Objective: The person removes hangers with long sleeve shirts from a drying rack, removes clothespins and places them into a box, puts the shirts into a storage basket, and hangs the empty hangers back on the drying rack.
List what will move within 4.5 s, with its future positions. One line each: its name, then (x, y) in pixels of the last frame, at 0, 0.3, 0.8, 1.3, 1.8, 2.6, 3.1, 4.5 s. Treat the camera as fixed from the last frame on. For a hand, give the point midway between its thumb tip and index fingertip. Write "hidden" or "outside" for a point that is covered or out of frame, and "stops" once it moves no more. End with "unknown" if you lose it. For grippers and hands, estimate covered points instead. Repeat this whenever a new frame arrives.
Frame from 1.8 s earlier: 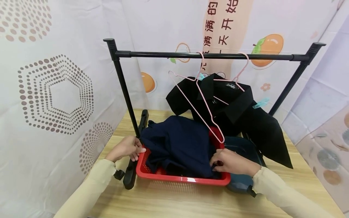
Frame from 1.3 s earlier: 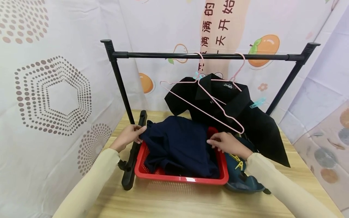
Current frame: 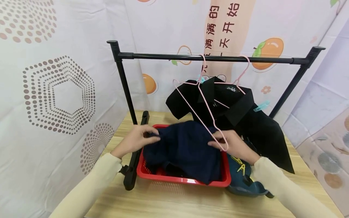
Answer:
left hand: (157, 138) (159, 160) (154, 151) (140, 137) (146, 139) (162, 152) (160, 167) (154, 156)
right hand: (211, 147) (210, 168) (212, 161) (212, 136) (205, 135) (207, 164) (213, 164) (211, 152)

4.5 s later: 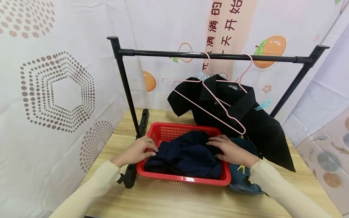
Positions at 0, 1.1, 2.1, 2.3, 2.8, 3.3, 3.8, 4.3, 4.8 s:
black collared shirt: (237, 116) (237, 116) (234, 118) (231, 118) (212, 118) (200, 117) (213, 115) (217, 112) (216, 118)
pink hanger: (237, 84) (237, 84) (236, 83) (231, 83) (194, 83) (174, 82) (202, 75) (209, 73) (211, 82)
light blue clothespin: (263, 105) (263, 105) (263, 105) (255, 108) (224, 105) (204, 99) (235, 93) (244, 91) (243, 99)
light blue clothespin: (202, 76) (202, 76) (202, 76) (198, 75) (177, 78) (154, 82) (168, 80) (174, 75) (179, 83)
left hand: (154, 155) (141, 153) (141, 159) stops
right hand: (212, 151) (228, 146) (272, 125) (264, 126) (236, 126) (218, 119) (251, 108) (261, 108) (259, 116)

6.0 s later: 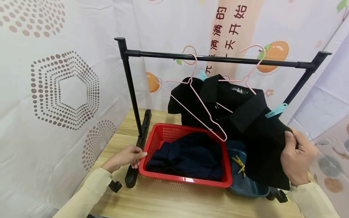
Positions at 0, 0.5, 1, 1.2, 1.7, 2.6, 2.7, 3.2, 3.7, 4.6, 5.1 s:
black collared shirt: (239, 121) (242, 131) (229, 140) (223, 140) (201, 140) (190, 145) (190, 145) (194, 145) (198, 144) (196, 147) (196, 148)
pink hanger: (244, 82) (248, 96) (226, 112) (216, 113) (191, 117) (179, 124) (178, 124) (188, 124) (195, 123) (191, 128) (192, 130)
light blue clothespin: (276, 111) (280, 125) (255, 133) (246, 132) (221, 132) (209, 138) (208, 138) (217, 139) (223, 139) (219, 142) (220, 145)
light blue clothespin: (202, 76) (207, 88) (192, 110) (183, 114) (157, 122) (145, 130) (144, 131) (155, 129) (159, 132) stops
left hand: (142, 159) (142, 158) (142, 158) (142, 158) (142, 159) (142, 158) (142, 158) (139, 155) (141, 135) (148, 140) (148, 140)
right hand: (289, 131) (292, 143) (271, 150) (260, 148) (236, 145) (223, 152) (223, 152) (229, 151) (234, 152) (231, 154) (219, 142)

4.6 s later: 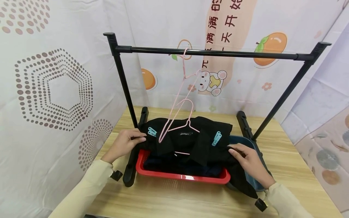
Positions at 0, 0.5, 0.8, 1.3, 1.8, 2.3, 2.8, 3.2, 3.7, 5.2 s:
light blue clothespin: (216, 139) (217, 142) (216, 143) (216, 145) (217, 142) (220, 135) (224, 132) (228, 133) (237, 136) (247, 149)
right hand: (229, 150) (217, 139) (216, 137) (217, 140) (219, 137) (224, 130) (227, 128) (231, 129) (241, 132) (250, 146)

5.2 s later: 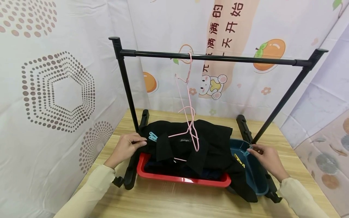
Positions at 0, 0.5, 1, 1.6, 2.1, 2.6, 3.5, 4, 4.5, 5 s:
black collared shirt: (193, 148) (193, 148) (193, 148) (193, 148) (193, 149) (193, 149) (193, 152) (193, 154) (192, 155) (189, 156)
pink hanger: (189, 132) (189, 132) (189, 132) (189, 132) (189, 132) (189, 132) (189, 132) (191, 126) (192, 124) (191, 131)
light blue clothespin: (248, 152) (247, 156) (246, 160) (242, 160) stops
right hand: (250, 149) (249, 153) (246, 157) (246, 158) (241, 146) (219, 139) (189, 144) (176, 143) (163, 139) (153, 141)

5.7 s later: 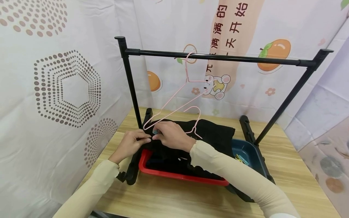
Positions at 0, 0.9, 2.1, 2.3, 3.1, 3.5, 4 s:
black collared shirt: (187, 154) (186, 154) (191, 152) (191, 152) (191, 150) stops
pink hanger: (194, 131) (193, 130) (194, 120) (194, 118) (192, 121) (193, 122) (190, 130)
light blue clothespin: (155, 131) (159, 133) (167, 134) (171, 134) (181, 135) (187, 134) (193, 134)
right hand: (151, 137) (151, 130) (162, 134) (166, 133) (178, 133) (185, 133) (191, 133)

